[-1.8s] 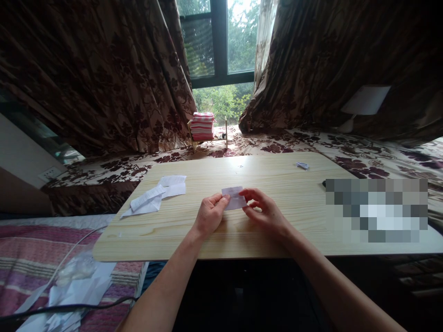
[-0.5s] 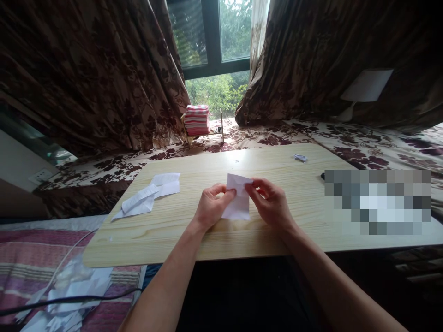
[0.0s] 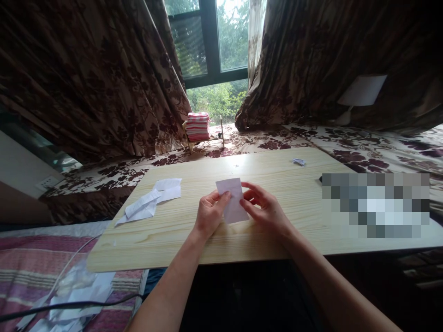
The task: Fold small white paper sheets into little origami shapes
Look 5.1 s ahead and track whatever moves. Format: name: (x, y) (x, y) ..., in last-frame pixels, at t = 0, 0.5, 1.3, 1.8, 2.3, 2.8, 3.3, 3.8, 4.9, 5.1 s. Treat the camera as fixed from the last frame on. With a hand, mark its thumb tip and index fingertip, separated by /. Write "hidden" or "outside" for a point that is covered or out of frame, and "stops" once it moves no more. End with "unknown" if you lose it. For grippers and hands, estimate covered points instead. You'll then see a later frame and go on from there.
small white paper sheet: (233, 200) (232, 203) (235, 204) (252, 197) (226, 211) (230, 219) (241, 162) (235, 150) (230, 206) (228, 186)
left hand: (231, 192)/(235, 194) (225, 194)/(227, 191) (229, 192)/(232, 192) (222, 198)/(225, 194) (213, 205)/(212, 200) (222, 206)/(225, 207) (209, 203)/(213, 202) (207, 204)/(213, 204) (219, 177)/(219, 185) (221, 170)/(225, 174)
right hand: (242, 201)/(239, 185) (240, 204)/(236, 194) (244, 203)/(243, 190) (259, 194)/(253, 195) (233, 205)/(228, 206) (238, 212)/(237, 210) (251, 155)/(250, 158) (248, 140)/(247, 144) (232, 195)/(233, 201) (231, 179)/(233, 185)

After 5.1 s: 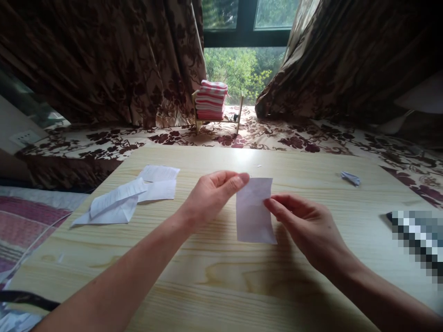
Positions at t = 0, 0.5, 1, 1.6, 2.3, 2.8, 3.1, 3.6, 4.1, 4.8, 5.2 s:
small white paper sheet: (255, 211) (251, 217) (258, 218) (257, 229) (258, 235) (261, 230) (259, 232) (259, 233) (257, 231) (254, 224) (257, 228)
left hand: (250, 181)/(250, 186) (251, 204)/(256, 210) (243, 179)/(257, 199) (260, 219)/(268, 222) (262, 212)/(268, 224) (257, 207)/(260, 225) (258, 207)/(257, 227) (252, 205)/(251, 226) (254, 201)/(259, 220) (259, 208)/(259, 216) (259, 208)/(262, 219)
right hand: (263, 201)/(261, 208) (261, 202)/(259, 189) (263, 203)/(260, 191) (263, 210)/(256, 196) (271, 212)/(264, 223) (262, 206)/(257, 197) (261, 205)/(255, 195) (261, 212)/(260, 208) (262, 218)/(253, 209) (263, 206)/(264, 220) (264, 207)/(264, 220)

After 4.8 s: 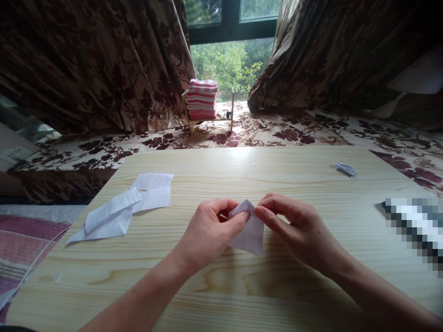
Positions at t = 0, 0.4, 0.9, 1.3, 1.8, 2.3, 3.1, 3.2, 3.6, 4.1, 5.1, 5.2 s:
small white paper sheet: (248, 229) (252, 233) (254, 242) (253, 247) (252, 246) (249, 233) (244, 208) (246, 206) (246, 199) (246, 201) stops
left hand: (252, 213)/(253, 219) (251, 212)/(256, 222) (253, 219)/(258, 233) (255, 222)/(255, 237) (253, 218)/(251, 235) (246, 211)/(246, 223) (236, 195)/(237, 199) (237, 197)/(237, 201) (241, 203)/(237, 202) (244, 207)/(248, 204) (251, 210)/(254, 225) (250, 210)/(254, 226)
right hand: (255, 210)/(258, 224) (256, 211)/(258, 224) (257, 214)/(260, 226) (256, 216)/(261, 230) (259, 213)/(263, 226) (253, 215)/(260, 230) (246, 227)/(241, 226) (249, 223)/(246, 225) (257, 209)/(256, 211) (258, 207)/(258, 212) (255, 210)/(256, 219) (255, 208)/(255, 216)

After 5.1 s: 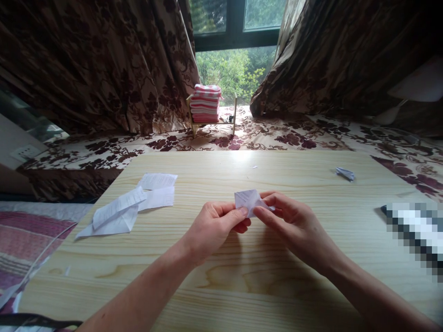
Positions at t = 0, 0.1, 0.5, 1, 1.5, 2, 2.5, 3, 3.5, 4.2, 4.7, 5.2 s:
small white paper sheet: (249, 202) (250, 202) (252, 201) (253, 205) (251, 198) (252, 203) (254, 203) (258, 205) (250, 195) (255, 199) (249, 204) (244, 210)
left hand: (252, 209)/(255, 224) (251, 209)/(255, 225) (253, 210)/(255, 230) (249, 212)/(249, 229) (243, 201)/(243, 222) (248, 206)/(249, 224) (252, 212)/(248, 233) (257, 216)/(254, 231) (248, 207)/(246, 224) (249, 207)/(250, 220) (253, 211)/(245, 227) (248, 206)/(247, 224)
right hand: (256, 210)/(257, 218) (256, 208)/(256, 216) (257, 205)/(257, 211) (255, 208)/(254, 206) (260, 207)/(262, 199) (257, 210)/(258, 214) (256, 205)/(255, 210) (256, 207)/(256, 196) (282, 186)/(277, 195) (273, 189)/(273, 199) (258, 200)/(261, 205) (254, 211)/(256, 207)

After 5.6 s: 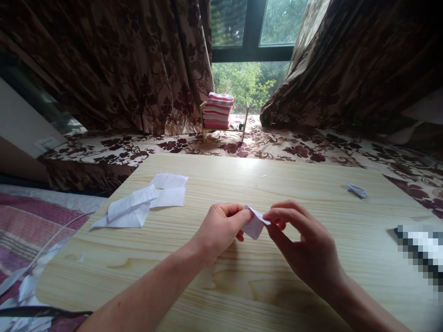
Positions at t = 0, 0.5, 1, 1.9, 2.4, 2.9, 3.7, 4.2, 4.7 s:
small white paper sheet: (255, 222) (248, 221) (248, 216) (254, 229) (257, 225) (260, 254) (261, 272) (261, 260) (256, 260)
left hand: (255, 211)/(258, 225) (252, 208)/(258, 220) (256, 206)/(260, 215) (262, 216)/(262, 224) (257, 211)/(255, 224) (261, 244)/(258, 255) (258, 267)/(253, 271) (253, 259)/(250, 266) (254, 262)/(252, 261)
right hand: (269, 223)/(264, 222) (266, 224)/(255, 217) (269, 214)/(262, 214) (263, 219)/(264, 235) (264, 218)/(264, 229) (274, 249)/(268, 263) (269, 260)/(261, 263) (275, 255)/(264, 244) (277, 256)/(266, 249)

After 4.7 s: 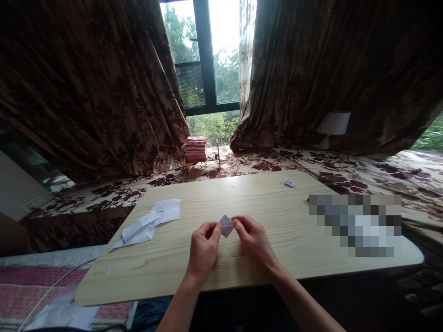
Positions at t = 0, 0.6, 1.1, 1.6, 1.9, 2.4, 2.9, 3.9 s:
small white paper sheet: (226, 226) (224, 231) (224, 228) (225, 225) (231, 233) (232, 234) (232, 236) (228, 233)
left hand: (223, 224)/(224, 228) (223, 225)/(223, 229) (222, 224)/(222, 225) (229, 229)/(230, 235) (229, 229)/(230, 235) (227, 228)/(231, 233) (231, 233)/(232, 242) (228, 227)/(226, 230)
right hand: (235, 220)/(231, 221) (235, 220)/(231, 225) (233, 222)/(230, 228) (232, 225)/(229, 227) (233, 225)/(229, 232) (234, 225)/(231, 232) (234, 226)/(231, 233) (234, 223)/(234, 231)

